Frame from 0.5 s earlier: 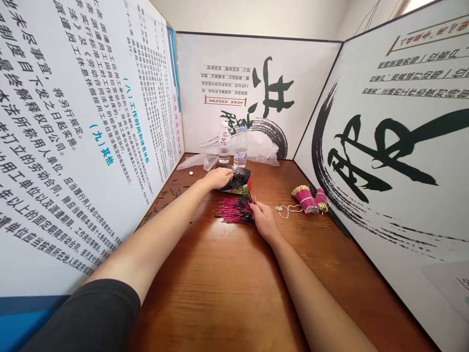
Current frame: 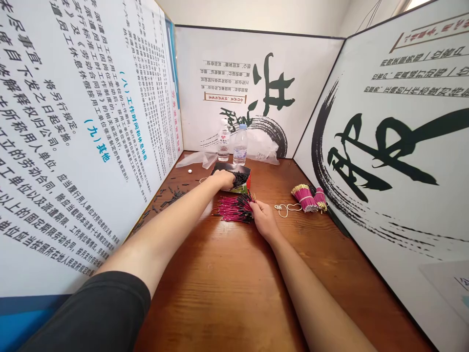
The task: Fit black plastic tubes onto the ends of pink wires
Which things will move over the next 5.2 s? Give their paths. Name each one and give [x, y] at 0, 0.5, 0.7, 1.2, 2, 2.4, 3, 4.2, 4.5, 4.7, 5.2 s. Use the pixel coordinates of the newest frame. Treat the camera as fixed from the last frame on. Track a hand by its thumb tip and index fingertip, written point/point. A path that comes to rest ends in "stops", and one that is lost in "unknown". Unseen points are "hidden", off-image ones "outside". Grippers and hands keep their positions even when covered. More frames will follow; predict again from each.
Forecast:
small bunch of pink wires with black tips: [252, 199] [269, 196] [266, 196] [254, 201] [243, 203] stops
left hand: [233, 187]/[231, 186] [233, 188]/[233, 188] [234, 185]/[233, 186] [245, 169]/[243, 172] [239, 207]/[241, 206] [236, 206]/[237, 205] [234, 206]/[237, 205] [236, 206]/[237, 205] [235, 206]/[236, 205] [233, 207]/[237, 204] [238, 209]/[240, 203]
right hand: [250, 202]/[251, 213] [268, 196]/[259, 201] [269, 195]/[259, 202] [254, 201]/[251, 211] [244, 207]/[244, 216] [242, 208]/[242, 217] [242, 208]/[242, 217] stops

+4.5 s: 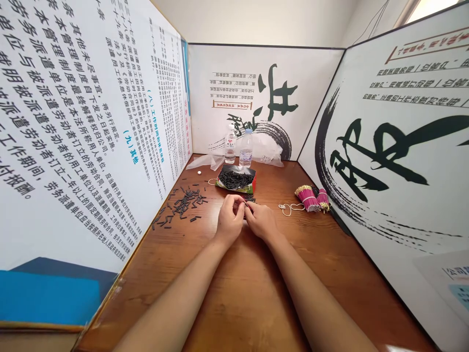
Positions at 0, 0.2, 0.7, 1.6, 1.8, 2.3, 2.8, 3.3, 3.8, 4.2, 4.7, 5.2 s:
left hand: [242, 203]/[243, 202] [240, 204]/[244, 202] [244, 206]/[246, 201] [247, 208]/[248, 207] [247, 209]/[248, 206] [246, 209]/[247, 207] [240, 204]/[242, 204] [239, 204]/[239, 198] [239, 204]/[240, 204] [235, 200]/[238, 201] [234, 199]/[236, 200] [231, 198]/[233, 200]
right hand: [245, 206]/[245, 213] [246, 206]/[245, 213] [246, 207]/[245, 214] [252, 208]/[254, 218] [253, 209]/[254, 218] [251, 209]/[253, 218] [251, 208]/[253, 218] [249, 207]/[252, 218] [249, 208]/[254, 218] stops

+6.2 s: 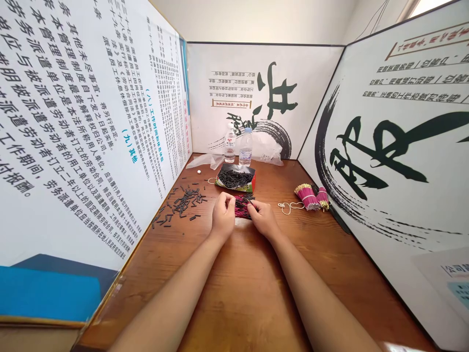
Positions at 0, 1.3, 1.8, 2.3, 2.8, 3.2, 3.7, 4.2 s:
small bunch of pink wires with black tips: [248, 201] [247, 201] [247, 201] [249, 201] [249, 201] [250, 200] [257, 195] [261, 194]
left hand: [233, 198]/[234, 202] [233, 200]/[235, 200] [239, 204]/[237, 200] [240, 205]/[242, 202] [241, 204]/[242, 202] [235, 202]/[238, 202] [232, 196]/[235, 195] [245, 187]/[241, 183]
right hand: [249, 205]/[255, 215] [248, 206]/[254, 216] [248, 205]/[253, 216] [249, 204]/[252, 214] [249, 203]/[252, 214] [251, 202]/[255, 213] [260, 197]/[259, 207] [262, 196]/[260, 206]

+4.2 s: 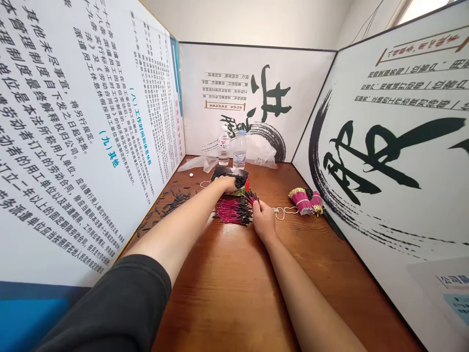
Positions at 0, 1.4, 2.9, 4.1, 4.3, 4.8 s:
left hand: [238, 191]/[235, 187] [230, 194]/[231, 191] [230, 189]/[231, 185] [232, 183]/[233, 187] [230, 183]/[233, 186] [229, 181]/[231, 181]

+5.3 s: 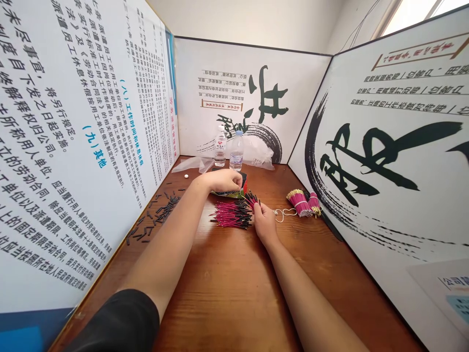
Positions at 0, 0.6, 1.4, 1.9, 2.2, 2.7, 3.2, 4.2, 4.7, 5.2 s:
left hand: [236, 190]/[237, 191] [237, 195]/[239, 197] [238, 196]/[240, 197] [239, 197]/[241, 199] [239, 197]/[241, 199] [235, 188]/[236, 191] [243, 188]/[241, 191] [251, 201]/[253, 201] [249, 194]/[252, 197] [245, 184]/[245, 188]

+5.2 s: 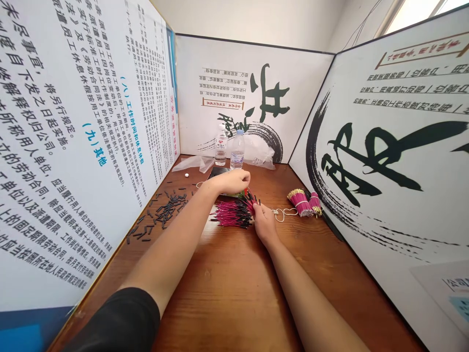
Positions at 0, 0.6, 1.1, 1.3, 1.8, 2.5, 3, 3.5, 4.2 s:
left hand: [246, 184]/[246, 187] [228, 196]/[230, 192] [230, 187]/[230, 190] [229, 188]/[230, 190] [230, 193]/[230, 194] [242, 184]/[239, 188] [243, 185]/[240, 190] [244, 184]/[242, 189] [245, 189]/[244, 194]

